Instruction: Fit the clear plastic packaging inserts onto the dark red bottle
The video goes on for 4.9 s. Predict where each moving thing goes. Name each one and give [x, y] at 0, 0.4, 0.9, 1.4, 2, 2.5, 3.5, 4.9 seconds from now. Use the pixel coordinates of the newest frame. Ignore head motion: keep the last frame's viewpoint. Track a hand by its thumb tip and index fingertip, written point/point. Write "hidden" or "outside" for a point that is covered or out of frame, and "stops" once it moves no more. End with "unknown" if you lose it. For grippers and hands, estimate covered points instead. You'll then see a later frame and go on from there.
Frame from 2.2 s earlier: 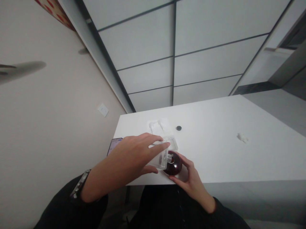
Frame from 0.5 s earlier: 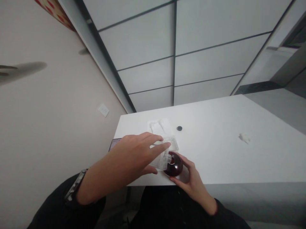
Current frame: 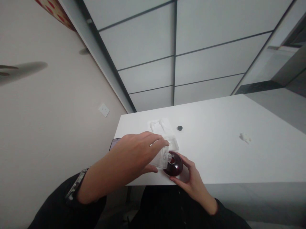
clear square plastic bottle: [160, 158] [161, 159] [161, 159] [162, 159] [164, 159] [165, 160] stops
left hand: [152, 171]/[163, 147] [152, 171]/[163, 149] [152, 172]/[163, 149] [152, 171]/[163, 150] [154, 172]/[165, 150] [154, 173]/[166, 151] [154, 173]/[167, 151] [157, 168]/[168, 153]

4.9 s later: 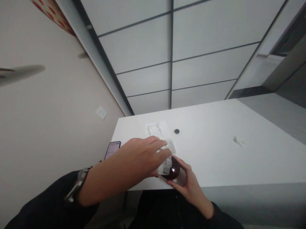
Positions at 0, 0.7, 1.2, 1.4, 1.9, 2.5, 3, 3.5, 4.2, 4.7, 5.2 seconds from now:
clear square plastic bottle: [164, 164] hidden hidden hidden hidden hidden hidden [162, 162] [148, 164] [148, 159] [154, 155]
left hand: [155, 171]/[166, 156] [164, 162]/[167, 163] [165, 162]/[166, 166] [165, 162]/[167, 164] [166, 161]/[166, 164] [167, 160]/[168, 164] [172, 163]/[171, 167] [157, 175]/[166, 155] [149, 174]/[144, 149] [151, 174]/[141, 142] [157, 170]/[148, 138]

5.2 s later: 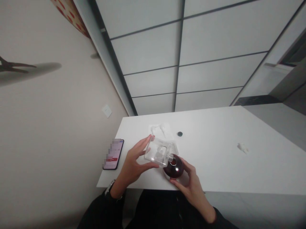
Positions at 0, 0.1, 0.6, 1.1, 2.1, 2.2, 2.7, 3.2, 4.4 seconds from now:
clear square plastic bottle: [157, 153] [157, 153] [160, 152] [163, 153] [168, 154] [168, 154] [169, 153] [172, 154] [175, 156]
left hand: [160, 167]/[152, 136] [160, 167]/[154, 136] [162, 168]/[160, 135] [162, 169]/[164, 136] [164, 170]/[173, 137] [165, 170]/[173, 137] [166, 170]/[174, 139] [167, 168]/[178, 139] [170, 169]/[178, 141]

